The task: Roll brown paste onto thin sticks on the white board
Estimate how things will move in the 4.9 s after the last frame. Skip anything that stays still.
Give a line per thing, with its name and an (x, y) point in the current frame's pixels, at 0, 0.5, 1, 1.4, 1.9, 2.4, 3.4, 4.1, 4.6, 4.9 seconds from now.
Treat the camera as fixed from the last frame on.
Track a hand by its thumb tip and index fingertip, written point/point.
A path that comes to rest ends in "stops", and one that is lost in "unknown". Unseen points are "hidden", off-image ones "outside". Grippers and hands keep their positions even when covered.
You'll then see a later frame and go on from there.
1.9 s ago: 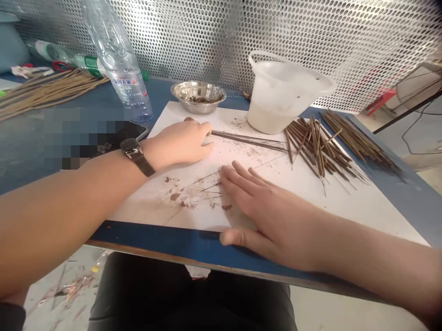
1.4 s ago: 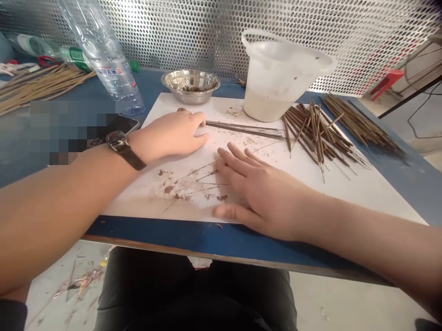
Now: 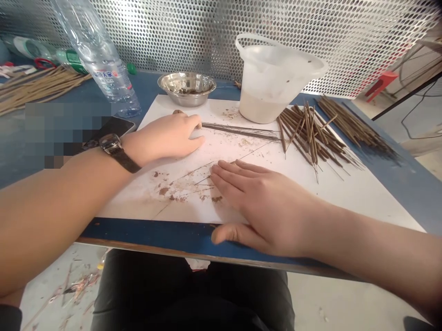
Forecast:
thin stick coated with brown paste: (236, 168) (234, 161) (231, 157) (235, 159) (230, 164) (236, 175) (236, 167) (240, 166) (240, 162) (242, 174)
right hand: (208, 238)/(204, 174) (214, 229)/(205, 172) (212, 224)/(203, 171) (240, 171)/(219, 166) (235, 163)/(225, 168) (197, 257)/(194, 191) (195, 231)/(202, 173) (198, 233)/(205, 173) (194, 212)/(206, 159) (199, 257)/(207, 178)

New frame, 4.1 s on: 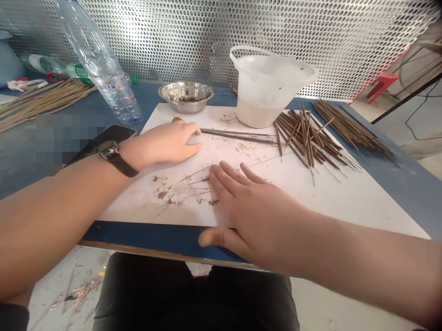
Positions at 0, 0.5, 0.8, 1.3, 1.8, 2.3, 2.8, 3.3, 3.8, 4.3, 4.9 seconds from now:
right hand: (195, 237)/(203, 177) (191, 216)/(205, 164) (195, 260)/(205, 182) (189, 253)/(200, 181) (198, 239)/(203, 177) (203, 227)/(205, 171) (207, 217)/(203, 164) (215, 195)/(209, 153) (239, 167)/(233, 172) (182, 234)/(187, 180) (191, 225)/(193, 172)

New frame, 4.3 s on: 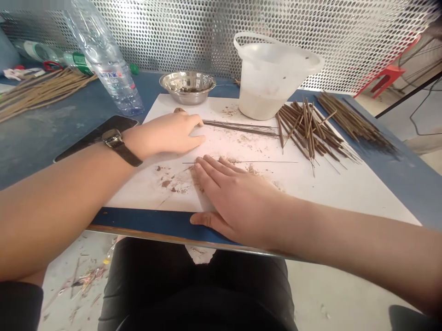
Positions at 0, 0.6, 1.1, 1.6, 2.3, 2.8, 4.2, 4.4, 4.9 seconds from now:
thin stick coated with brown paste: (238, 163) (238, 162) (237, 157) (238, 158) (239, 158) (239, 158) (243, 161) (245, 163) (247, 158)
right hand: (186, 220)/(189, 171) (195, 212)/(195, 163) (193, 207)/(198, 161) (201, 210)/(201, 161) (205, 197)/(204, 160) (196, 198)/(202, 149) (204, 211)/(210, 158) (208, 213)/(211, 161) (212, 204)/(213, 158)

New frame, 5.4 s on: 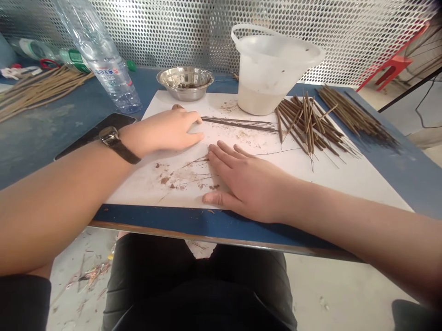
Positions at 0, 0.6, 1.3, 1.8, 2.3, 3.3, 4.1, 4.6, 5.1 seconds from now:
thin stick coated with brown paste: (243, 155) (248, 157) (246, 153) (238, 152) (214, 172) (220, 175) (229, 162) (225, 165) (228, 176)
left hand: (203, 137)/(201, 124) (204, 136)/(199, 124) (204, 139)/(201, 126) (219, 139)/(215, 133) (228, 211)/(212, 155) (209, 231)/(203, 162) (221, 207)/(206, 148) (209, 218)/(209, 153) (210, 241)/(216, 166)
right hand: (200, 205)/(203, 157) (210, 207)/(206, 157) (223, 166)/(223, 140) (238, 153)/(239, 160) (236, 137)/(241, 149) (243, 125)/(261, 137) (240, 126)/(264, 136) (237, 129)/(261, 137) (238, 130)/(262, 137)

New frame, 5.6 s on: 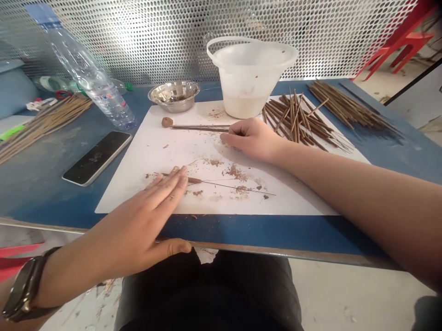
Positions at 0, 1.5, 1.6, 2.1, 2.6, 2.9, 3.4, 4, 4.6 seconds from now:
thin stick coated with brown paste: (210, 183) (212, 176) (215, 169) (216, 182) (218, 184) (220, 172) (220, 184) (222, 186) (225, 187)
left hand: (188, 249)/(189, 177) (194, 223)/(196, 164) (198, 217)/(198, 160) (189, 235)/(199, 170) (187, 263)/(200, 178) (201, 235)/(205, 164) (206, 252)/(206, 173) (211, 264)/(211, 178) (217, 245)/(216, 176)

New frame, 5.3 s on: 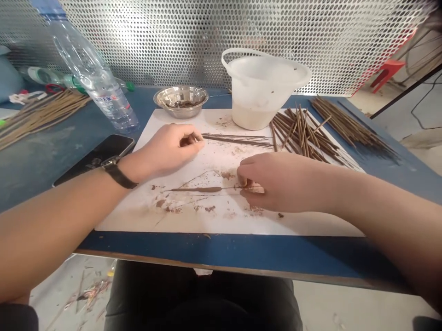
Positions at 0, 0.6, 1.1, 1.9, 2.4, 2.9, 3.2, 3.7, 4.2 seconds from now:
thin stick coated with brown paste: (225, 188) (237, 180) (234, 181) (228, 183) (226, 185) (229, 185) (227, 184) (230, 180) (233, 186)
left hand: (207, 144)/(200, 150) (205, 139)/(196, 152) (196, 161)/(195, 159) (191, 173)/(195, 165) (188, 173)/(194, 165) (192, 173)/(197, 164) (188, 169)/(194, 164) (186, 176)/(195, 165) (194, 185)/(202, 167)
right hand: (249, 190)/(254, 193) (241, 181)/(246, 183) (185, 239)/(187, 184) (188, 252)/(185, 184) (189, 243)/(186, 182) (187, 256)/(184, 188) (188, 238)/(187, 176) (190, 240)/(190, 181) (199, 227)/(196, 183)

